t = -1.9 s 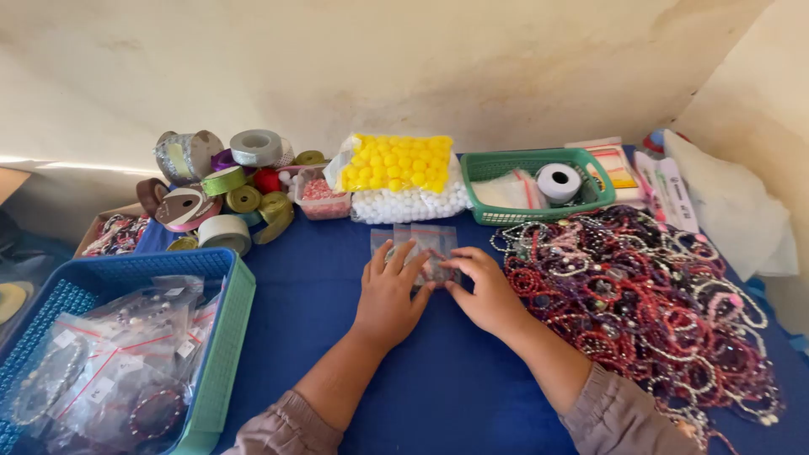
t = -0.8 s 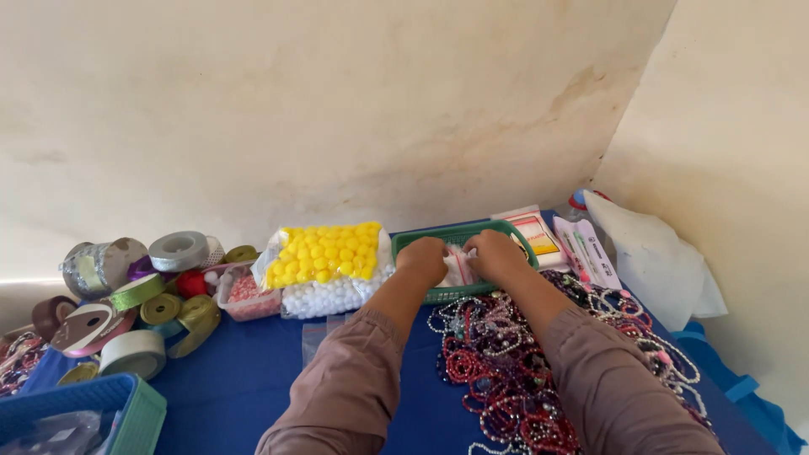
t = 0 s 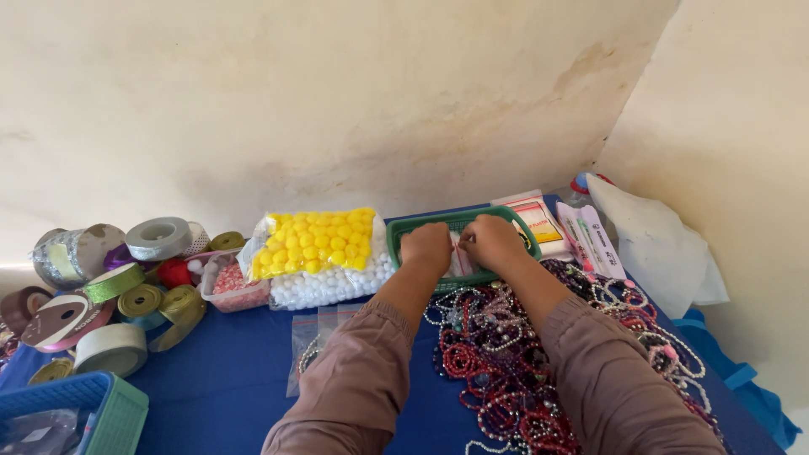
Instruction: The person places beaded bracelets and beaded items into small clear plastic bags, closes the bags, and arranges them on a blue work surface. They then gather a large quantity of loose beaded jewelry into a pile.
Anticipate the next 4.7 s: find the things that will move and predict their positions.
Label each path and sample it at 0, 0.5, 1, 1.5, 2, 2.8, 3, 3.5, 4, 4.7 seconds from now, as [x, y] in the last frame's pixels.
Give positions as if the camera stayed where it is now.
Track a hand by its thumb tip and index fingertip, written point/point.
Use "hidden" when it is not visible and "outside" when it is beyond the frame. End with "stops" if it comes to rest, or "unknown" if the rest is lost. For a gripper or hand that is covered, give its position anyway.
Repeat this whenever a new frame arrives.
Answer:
small clear zip bag: hidden [455, 232] [412, 290] [339, 392] [330, 394] [327, 404] [326, 404] [319, 407] stops
left hand: [450, 247]/[444, 241] [448, 213]/[443, 214] [403, 266]/[396, 264] [324, 384]/[315, 357] [333, 401]/[328, 397] [327, 399]/[325, 395] [327, 401]/[325, 396] [322, 398]/[319, 398] [319, 399]/[316, 399] [311, 386]/[315, 380]
right hand: [461, 248]/[465, 245] [466, 230]/[465, 226] [428, 283]/[424, 282] [357, 377]/[360, 378] [352, 383]/[354, 383] [344, 392]/[341, 386] [346, 391]/[342, 387] [342, 387]/[341, 381] [345, 393]/[333, 386] [343, 394]/[331, 384]

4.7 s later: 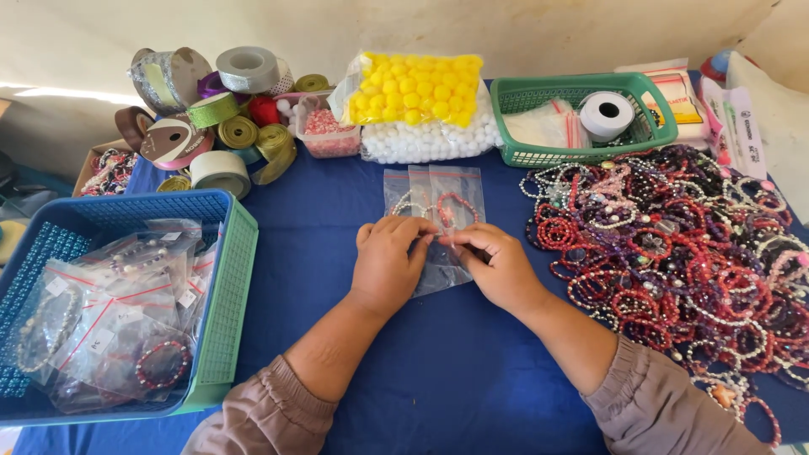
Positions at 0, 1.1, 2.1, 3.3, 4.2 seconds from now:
left hand: [428, 237]/[432, 232] [427, 228]/[420, 228] [415, 220]/[409, 221] [447, 291]/[451, 214] [450, 288]/[453, 222]
right hand: [452, 251]/[443, 241] [446, 268]/[442, 260] [441, 281]/[440, 272] [460, 243]/[461, 234] [463, 240]/[464, 235]

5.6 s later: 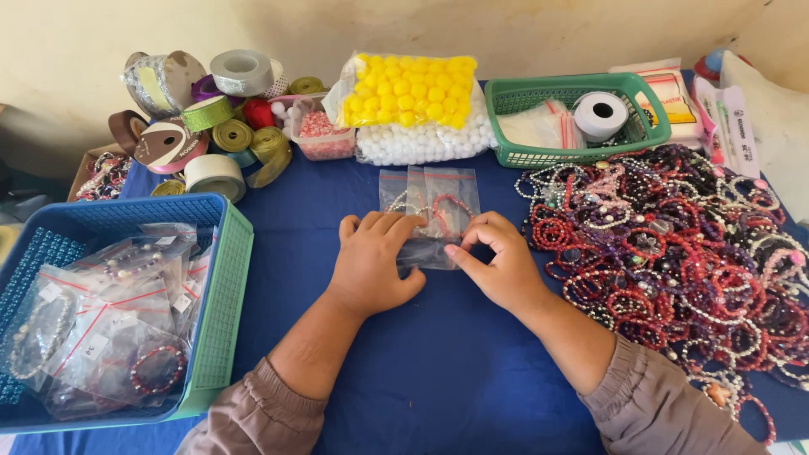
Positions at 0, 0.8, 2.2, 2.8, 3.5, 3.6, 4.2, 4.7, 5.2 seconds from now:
dark beaded bracelet: hidden hidden [549, 228] [549, 230] [525, 238] [513, 241] [428, 250] [423, 254] [426, 258]
left hand: [415, 272]/[422, 223] [477, 261]/[482, 231] [524, 246]/[533, 236] [543, 252]/[527, 240] [518, 227]/[517, 224] [505, 230]/[505, 227] [415, 242]/[420, 241] [410, 244]/[418, 236] [415, 252]/[419, 243]
right hand: [449, 253]/[466, 253] [489, 222]/[496, 215] [564, 235]/[567, 222] [577, 221]/[577, 211] [553, 228]/[544, 210] [544, 236]/[534, 215] [436, 246]/[438, 230] [434, 247]/[435, 241] [434, 248]/[433, 240]

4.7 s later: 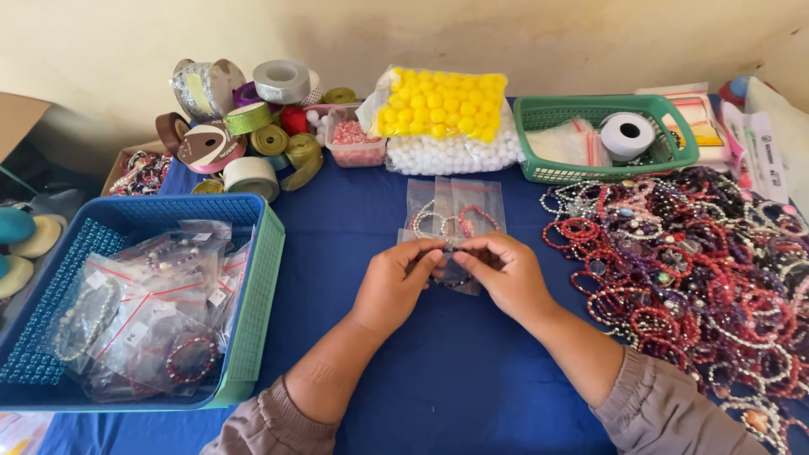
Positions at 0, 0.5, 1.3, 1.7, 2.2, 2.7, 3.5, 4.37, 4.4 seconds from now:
right hand: [460, 258]/[460, 252] [460, 259]/[459, 252] [466, 256]/[466, 245] [468, 254]/[463, 236] [472, 253]/[467, 241] [462, 264]/[465, 238] [473, 248]/[464, 241] stops

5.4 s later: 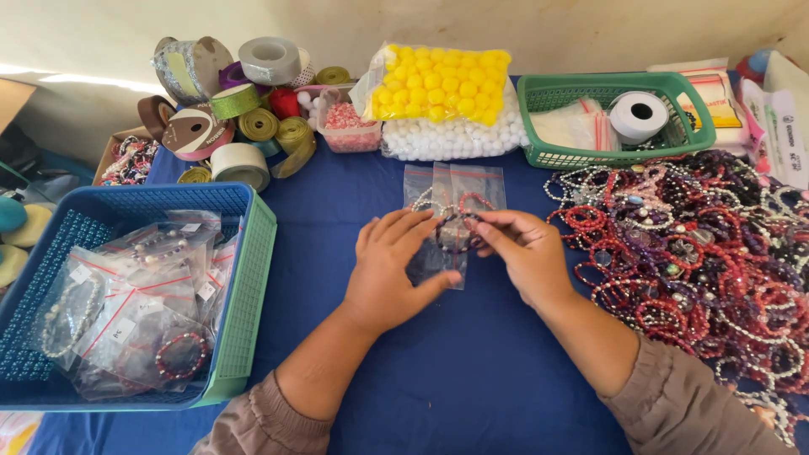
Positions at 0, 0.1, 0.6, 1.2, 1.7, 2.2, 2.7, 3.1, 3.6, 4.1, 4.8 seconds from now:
small clear zip bag: [432, 260] [433, 260] [435, 264] [429, 255] [430, 253] [431, 252] [434, 260] [434, 262] [444, 283] [458, 274] [449, 289]
dark beaded bracelet: [456, 231] [467, 227] [480, 217] [468, 232] [455, 244] [444, 249] [437, 263] [434, 265] [439, 294] [462, 295] [453, 304]
left hand: [456, 279]/[435, 221] [461, 301]/[440, 219] [461, 305]/[449, 226] [459, 286]/[431, 221] [461, 283]/[436, 221] [461, 280]/[433, 218] [465, 286]/[443, 225] [462, 282]/[441, 226] [453, 258]/[435, 224] [454, 275]/[435, 224] [444, 256]/[444, 249]
right hand: [483, 227]/[477, 216] [490, 222]/[484, 210] [501, 211]/[498, 202] [491, 224]/[485, 213] [476, 237]/[482, 231] [468, 250]/[474, 243] [463, 258]/[459, 250] [457, 263]/[449, 257] [466, 247]/[461, 241] [474, 237]/[468, 220] [470, 245]/[470, 228]

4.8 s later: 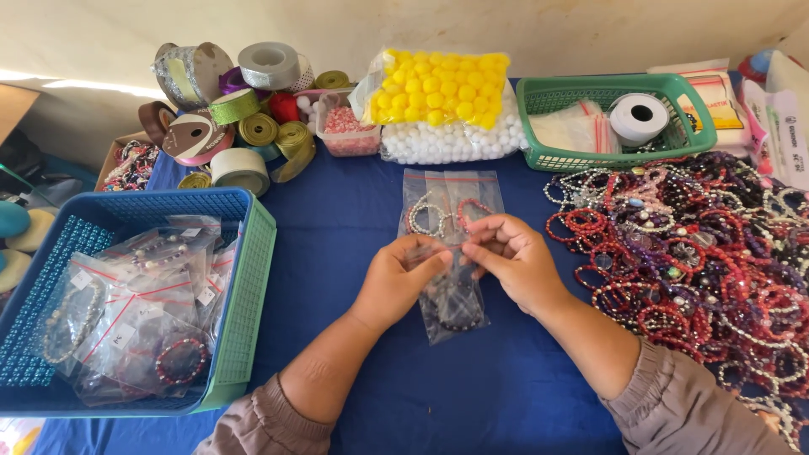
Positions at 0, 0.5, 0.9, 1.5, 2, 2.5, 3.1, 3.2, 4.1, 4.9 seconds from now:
right hand: [471, 248]/[471, 231] [462, 258]/[465, 260] [461, 259]/[460, 259] [466, 256]/[470, 257] [460, 261]/[463, 260] [464, 258]/[466, 259] [458, 257]/[461, 258] [459, 258]/[460, 258] [459, 259]/[459, 260] [459, 262]/[457, 247]

